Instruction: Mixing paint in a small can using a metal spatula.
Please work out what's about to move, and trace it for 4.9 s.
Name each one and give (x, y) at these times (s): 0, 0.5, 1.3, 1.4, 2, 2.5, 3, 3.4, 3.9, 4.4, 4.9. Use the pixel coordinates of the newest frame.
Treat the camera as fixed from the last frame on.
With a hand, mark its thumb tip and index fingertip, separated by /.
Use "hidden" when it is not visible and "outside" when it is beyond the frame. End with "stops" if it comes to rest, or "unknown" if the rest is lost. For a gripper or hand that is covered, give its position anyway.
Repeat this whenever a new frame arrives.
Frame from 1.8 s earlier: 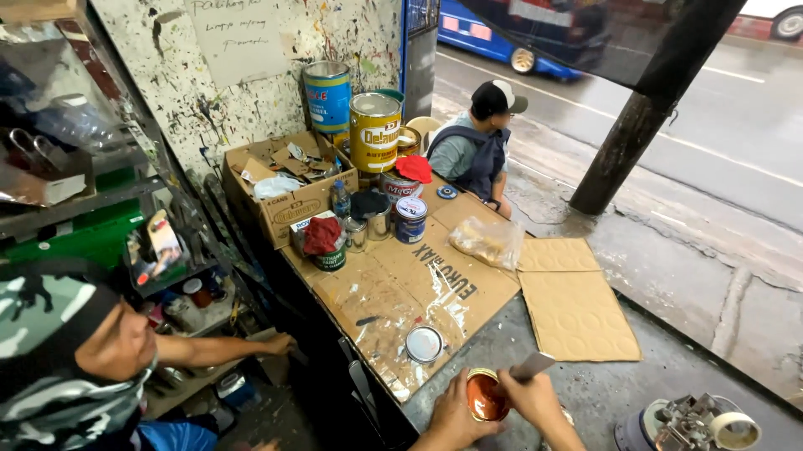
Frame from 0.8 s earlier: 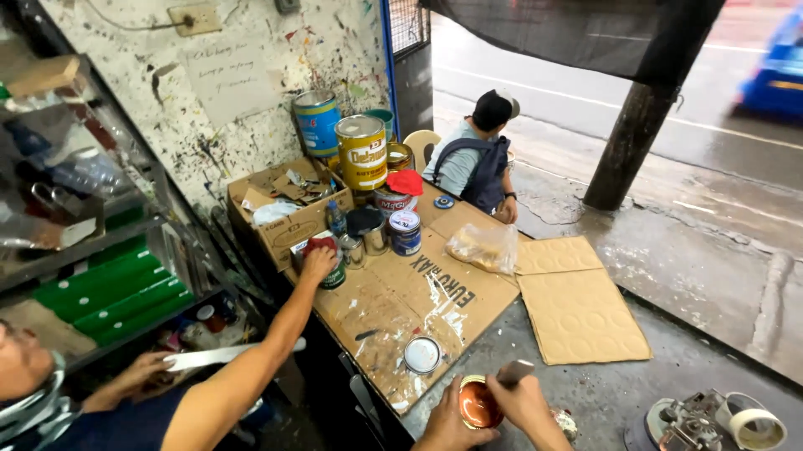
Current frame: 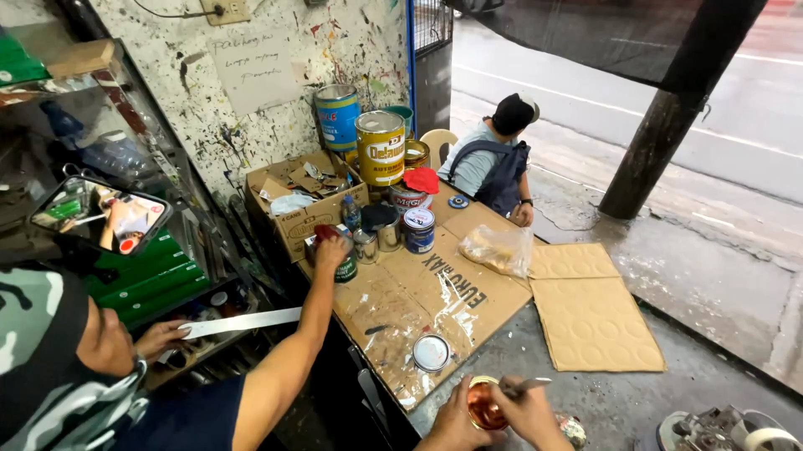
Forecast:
flat metal spatula: (512, 390) (513, 394) (511, 385) (518, 388) (501, 389) (508, 385) (511, 387) (501, 384) (495, 386) (489, 389) (488, 388)
right hand: (493, 389)/(501, 395) (491, 391)/(504, 403) (495, 381)/(505, 387) (500, 385)/(508, 393) (485, 386)/(493, 395) (494, 385)/(503, 394) (493, 382)/(503, 391) (484, 379)/(496, 388) (481, 385)/(491, 391) stops

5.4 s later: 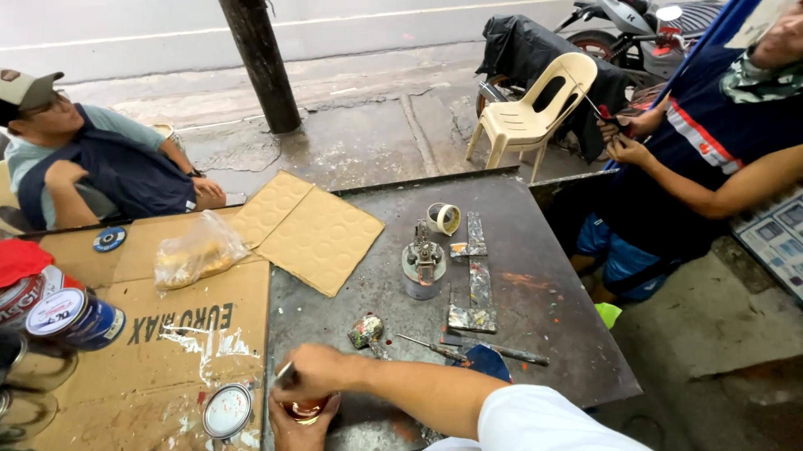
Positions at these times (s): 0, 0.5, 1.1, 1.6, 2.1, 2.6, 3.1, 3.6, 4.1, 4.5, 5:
flat metal spatula: (289, 377) (286, 377) (297, 356) (298, 359) (318, 350) (302, 341) (292, 356) (317, 347) (287, 338) (293, 360) (310, 346)
left hand: (338, 401)/(275, 387) (338, 398)/(274, 386) (333, 397)/(268, 386) (327, 397)/(261, 384) stops
right hand: (275, 392)/(291, 383) (275, 394)/(293, 381) (279, 372)/(294, 364) (280, 375)/(288, 365) (299, 367)/(311, 366) (286, 355)/(300, 362) (276, 376)/(284, 372) (302, 371)/(312, 369) (270, 359)/(292, 359) (270, 382)/(286, 370) (292, 367)/(297, 363)

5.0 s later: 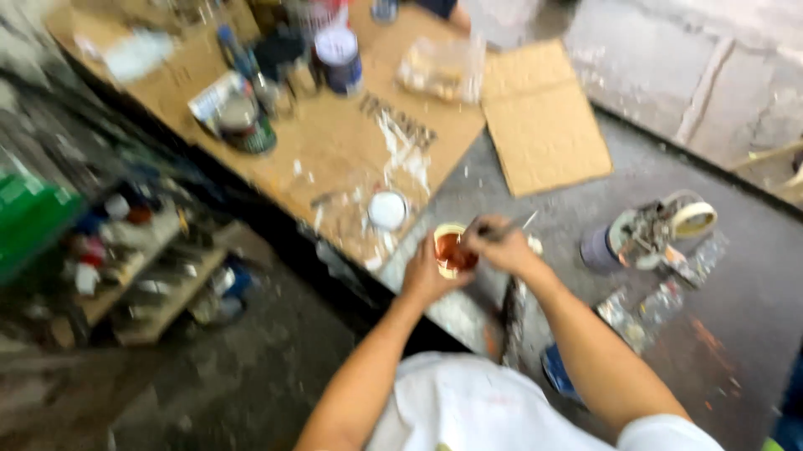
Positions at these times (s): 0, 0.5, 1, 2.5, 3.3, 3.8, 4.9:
flat metal spatula: (491, 233) (474, 225) (467, 243) (458, 235) (466, 230) (469, 223) (465, 228)
right hand: (467, 237)/(469, 237) (460, 234)/(461, 224) (456, 255)/(459, 248) (450, 250)/(455, 245) (456, 243)/(454, 235) stops

